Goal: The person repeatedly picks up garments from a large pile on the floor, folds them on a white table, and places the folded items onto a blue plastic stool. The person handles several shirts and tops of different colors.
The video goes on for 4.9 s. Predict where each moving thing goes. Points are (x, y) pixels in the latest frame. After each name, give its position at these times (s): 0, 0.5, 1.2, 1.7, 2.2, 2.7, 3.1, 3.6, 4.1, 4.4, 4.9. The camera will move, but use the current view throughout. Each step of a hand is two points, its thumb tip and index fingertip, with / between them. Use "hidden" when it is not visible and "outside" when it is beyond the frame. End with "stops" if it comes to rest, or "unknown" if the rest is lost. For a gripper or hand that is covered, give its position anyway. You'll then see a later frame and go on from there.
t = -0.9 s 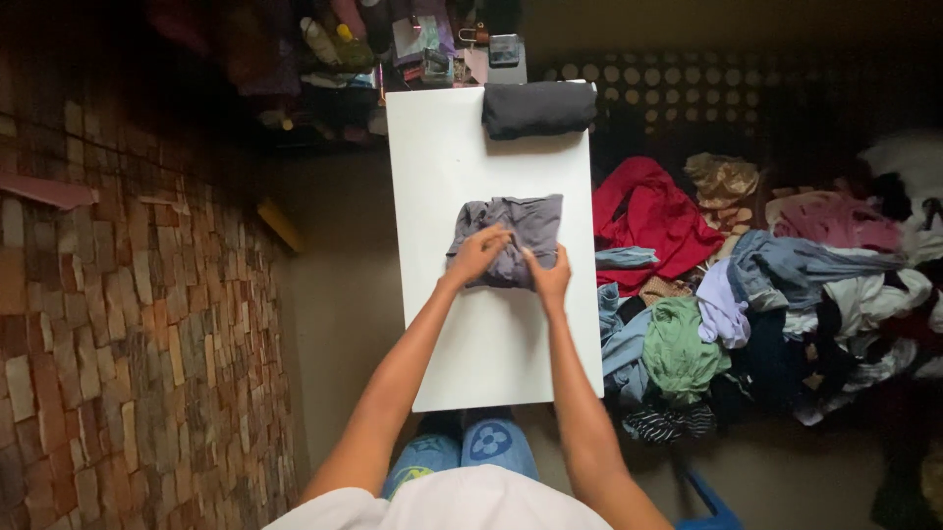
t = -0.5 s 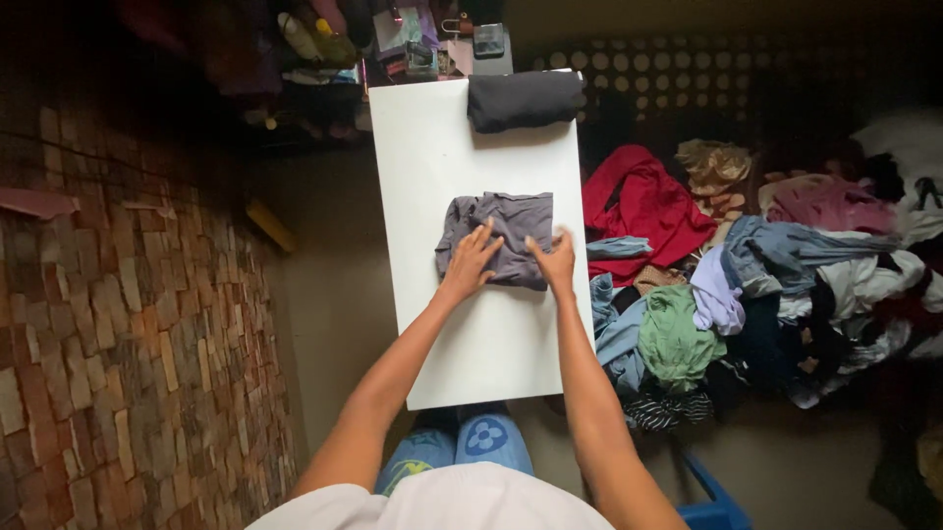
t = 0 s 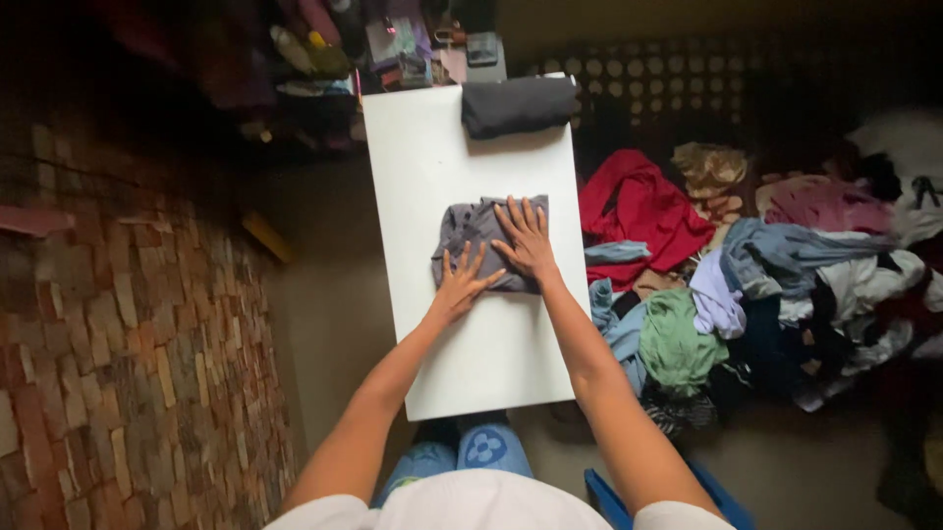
grey-purple top: (492, 244) (495, 248) (459, 255) (458, 249) (449, 250) (456, 234) (454, 232) (464, 252) (502, 254) (486, 296) (495, 380)
left hand: (487, 288)/(503, 272) (518, 281)/(516, 243) (467, 229)/(461, 218) (460, 210)/(453, 216) (422, 271)/(450, 258) (441, 242)/(449, 227) (453, 224)/(438, 228) (459, 244)/(441, 235) (497, 221)/(490, 220) (487, 264)/(483, 266) (463, 349)/(497, 359)
right hand: (490, 241)/(494, 206) (525, 265)/(567, 258) (429, 289)/(445, 249) (437, 288)/(447, 250) (487, 288)/(457, 271) (475, 250)/(472, 242) (465, 224)/(480, 216) (458, 244)/(472, 242) (517, 253)/(530, 238) (464, 330)/(472, 301) (526, 352)/(519, 352)

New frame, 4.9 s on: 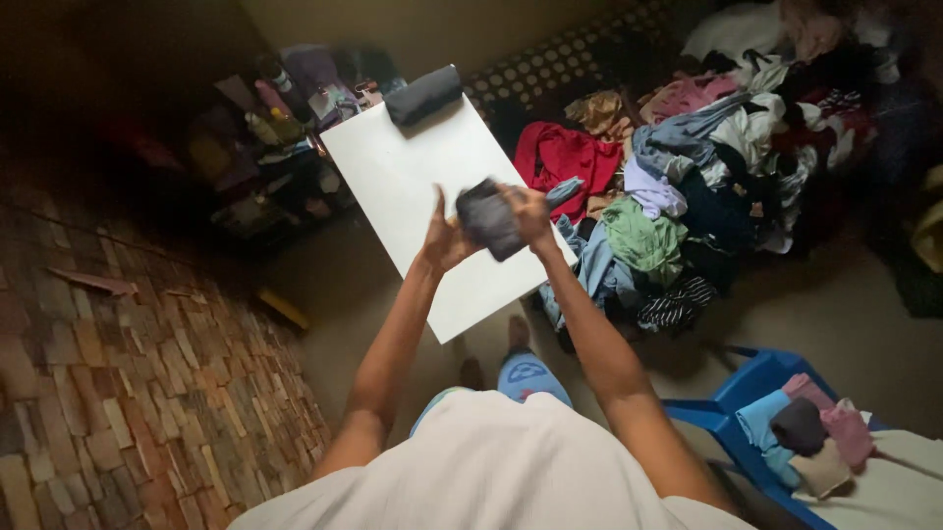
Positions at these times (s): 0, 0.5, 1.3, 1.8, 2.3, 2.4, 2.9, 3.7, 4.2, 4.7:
grey-purple top: (489, 219) (579, 234) (796, 428) (744, 410) (793, 411) (798, 411) (796, 405) (818, 406) (808, 408) (818, 407)
small dark folded garment: (799, 427) (799, 427) (799, 427) (799, 427) (799, 427) (799, 427) (803, 434) (821, 435) (803, 437) (839, 440)
left hand: (452, 186)/(484, 204) (595, 231)/(586, 238) (795, 436)/(789, 425) (744, 410)/(733, 400) (802, 405)/(799, 391) (800, 405)/(803, 388) (780, 407)/(796, 413) (802, 412)/(825, 425) (787, 412)/(809, 421) (793, 423)/(817, 422)
right hand: (499, 187)/(498, 199) (611, 228)/(614, 228) (812, 436)/(809, 440) (759, 421)/(754, 426) (757, 417)/(768, 420) (762, 407)/(784, 412) (787, 428)/(803, 447) (756, 428)/(801, 433) (735, 423)/(789, 430) (781, 428)/(810, 447)

